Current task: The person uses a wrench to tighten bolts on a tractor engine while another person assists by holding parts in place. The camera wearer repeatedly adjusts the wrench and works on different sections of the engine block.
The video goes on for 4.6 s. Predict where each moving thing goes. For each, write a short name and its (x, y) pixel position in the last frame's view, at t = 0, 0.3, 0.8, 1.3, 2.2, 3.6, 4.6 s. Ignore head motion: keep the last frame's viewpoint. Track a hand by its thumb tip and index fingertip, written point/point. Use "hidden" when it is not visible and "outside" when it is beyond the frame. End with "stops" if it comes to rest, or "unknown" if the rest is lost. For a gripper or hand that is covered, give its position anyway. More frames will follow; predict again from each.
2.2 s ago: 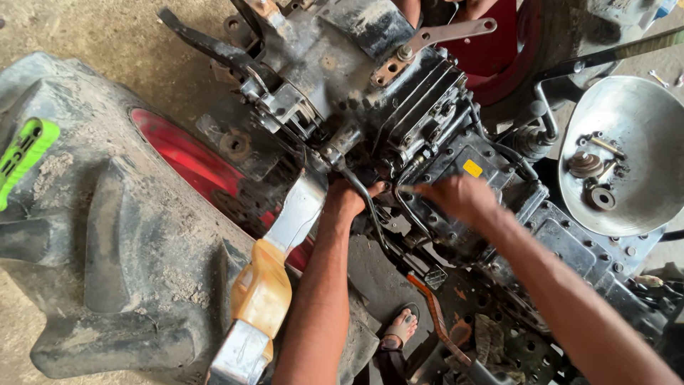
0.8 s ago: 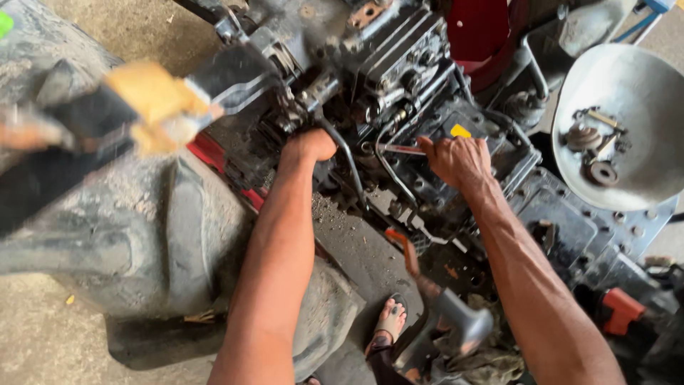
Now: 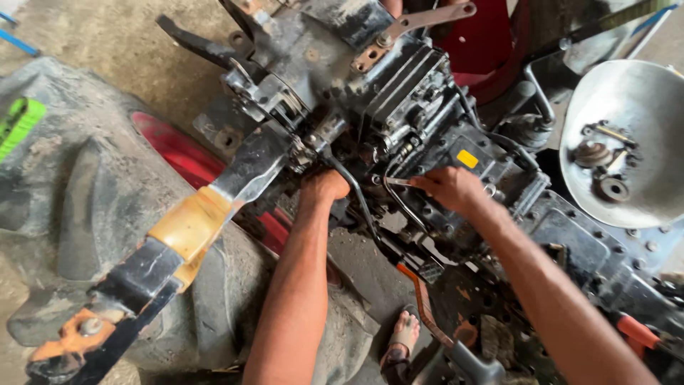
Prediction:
steel ring wrench: (427, 185) (425, 165) (419, 170) (435, 152) (434, 175) (461, 142) (473, 144)
left hand: (342, 185)/(338, 175) (344, 186)/(338, 177) (348, 214)/(346, 208) (358, 170)/(357, 167) (386, 178)/(365, 165) (388, 170)/(382, 167) (398, 176)/(388, 175)
right hand: (416, 184)/(422, 190) (408, 167)/(413, 168) (417, 167)/(445, 186) (444, 134)/(454, 161) (436, 163)/(438, 166) (469, 132)/(475, 150) (460, 138)/(475, 160)

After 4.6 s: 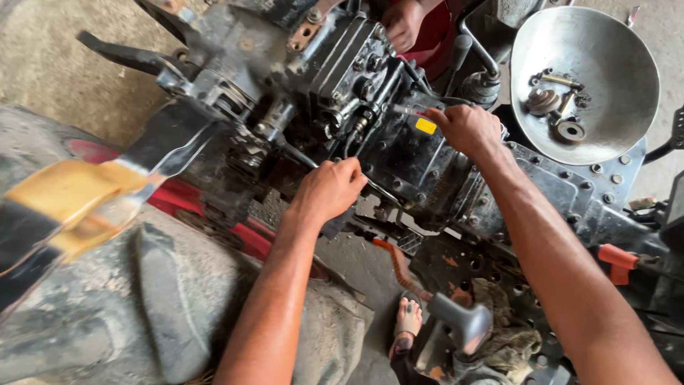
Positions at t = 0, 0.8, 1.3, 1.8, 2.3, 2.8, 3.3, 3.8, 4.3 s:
steel ring wrench: (440, 118) (435, 110) (441, 124) (433, 110) (427, 83) (406, 122) (431, 111) (420, 112) (392, 121)
left hand: (363, 176)/(354, 177) (361, 178)/(351, 175) (353, 188)/(347, 185) (367, 170)/(358, 174) (367, 155)/(355, 165) (332, 53)/(325, 55) (345, 17)/(343, 15) (344, 23)/(344, 20) (345, 26)/(341, 27)
right hand: (425, 115)/(447, 134) (424, 103)/(453, 129) (443, 104)/(460, 137) (424, 102)/(441, 117) (429, 75)/(434, 93) (404, 123)/(397, 130) (435, 114)/(426, 116) (429, 116)/(417, 114) (398, 112)/(391, 117)

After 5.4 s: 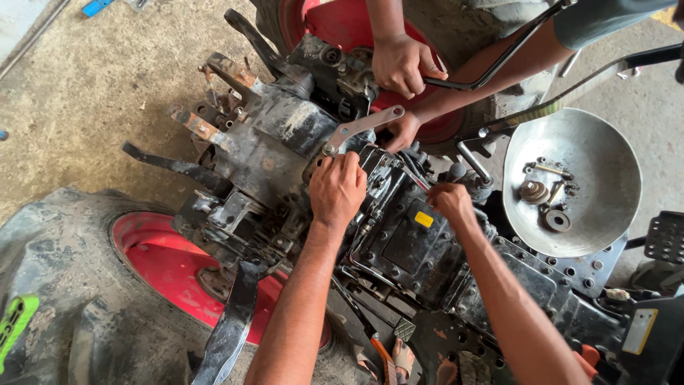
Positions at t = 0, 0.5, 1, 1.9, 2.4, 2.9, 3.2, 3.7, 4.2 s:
steel ring wrench: (430, 191) (428, 192) (435, 184) (402, 206) (432, 195) (424, 200) (421, 200) (434, 190) (421, 199)
left hand: (355, 163)/(352, 166) (355, 161)/(352, 167) (356, 162)/(354, 167) (356, 162)/(356, 165) (359, 165)/(357, 170) (359, 162)/(358, 167) (364, 161)/(361, 164) (363, 160)/(363, 156) (363, 159)/(363, 156)
right hand: (437, 191)/(426, 189) (432, 194)/(424, 196) (436, 185)/(444, 190) (412, 207)/(399, 204) (434, 198)/(429, 197) (431, 207)/(418, 199) (417, 206)/(412, 202) (436, 195)/(427, 191) (425, 205)/(416, 198)

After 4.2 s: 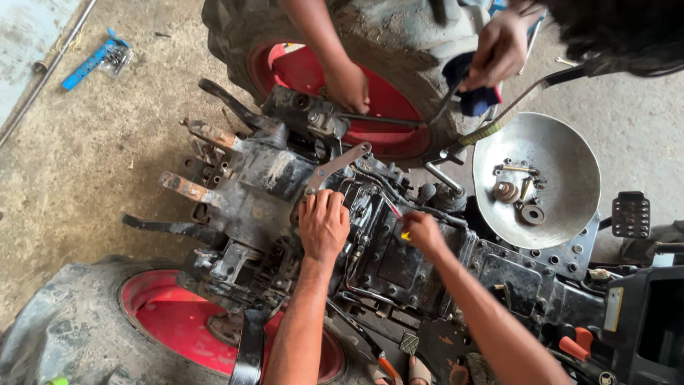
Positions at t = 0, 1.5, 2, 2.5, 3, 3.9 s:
steel ring wrench: (403, 219) (413, 213) (396, 221) (387, 234) (414, 210) (392, 233)
right hand: (407, 225)/(398, 219) (418, 212)/(409, 208) (402, 228)/(392, 223) (389, 235)/(381, 228) (416, 215)/(408, 206) (392, 230)/(384, 231)

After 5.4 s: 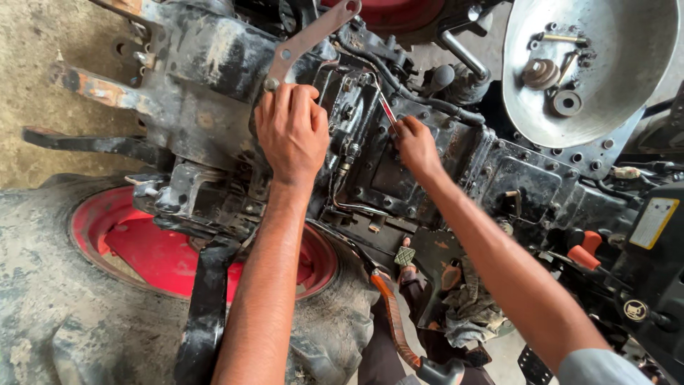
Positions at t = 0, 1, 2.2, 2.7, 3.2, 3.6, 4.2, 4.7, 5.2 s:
steel ring wrench: (395, 126) (414, 116) (465, 171) (478, 185) (480, 207) stops
short metal bolt: (512, 194) (512, 194) (512, 194) (512, 194) (512, 194) (512, 194) (517, 194) (433, 241) (408, 226)
orange and black lever with gray knob: (381, 284) (381, 284) (381, 284) (381, 284) (381, 284) (381, 284) (374, 265) (376, 287) (385, 295)
left hand: (307, 98)/(311, 96) (303, 98)/(307, 98) (304, 90)/(311, 83) (296, 98)/(305, 85) outside (470, 348)/(465, 327) (368, 249)/(363, 245) (381, 253)/(376, 245) (378, 256)/(346, 247)
right hand: (399, 122)/(392, 133) (409, 116)/(424, 136) (465, 194)/(460, 199) (458, 214)/(475, 194) (464, 346)/(461, 328) (480, 320)/(471, 306) (520, 200)/(527, 198) (439, 251)/(434, 237) (413, 235)/(410, 221)

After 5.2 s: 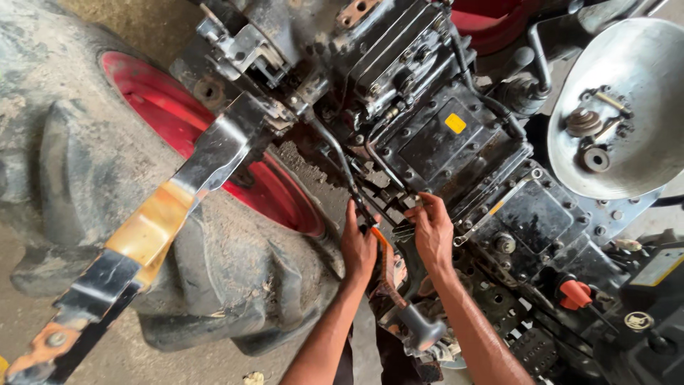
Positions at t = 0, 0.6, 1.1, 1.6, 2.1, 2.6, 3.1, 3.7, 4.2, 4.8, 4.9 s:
short metal bolt: (415, 201) (402, 201) (400, 220) (363, 220) (369, 221) (388, 198) (316, 221) (308, 245) (328, 244) (402, 196) (399, 194)
orange and black lever with gray knob: (379, 237) (378, 236) (382, 234) (368, 240) (374, 242) (356, 272) (305, 253) (354, 264) (368, 253) (359, 257) (359, 257)
left hand: (378, 215)/(348, 198) (378, 215)/(344, 193) (326, 168)/(327, 153) (332, 155)/(331, 148) (341, 156)/(340, 154) (359, 146)/(356, 150) (316, 194)/(327, 174) (361, 217)/(356, 190) (368, 188)/(357, 176) (368, 180)/(353, 179) (367, 179)/(352, 178)
right hand: (420, 204)/(420, 194) (413, 206)/(409, 196) (402, 227)/(398, 221) (377, 225)/(372, 219) (378, 226)/(373, 218) (378, 222)/(375, 211) (312, 241)/(308, 225) (331, 252)/(325, 231) (353, 248)/(349, 231) (407, 194)/(412, 193) (402, 194)/(409, 193)

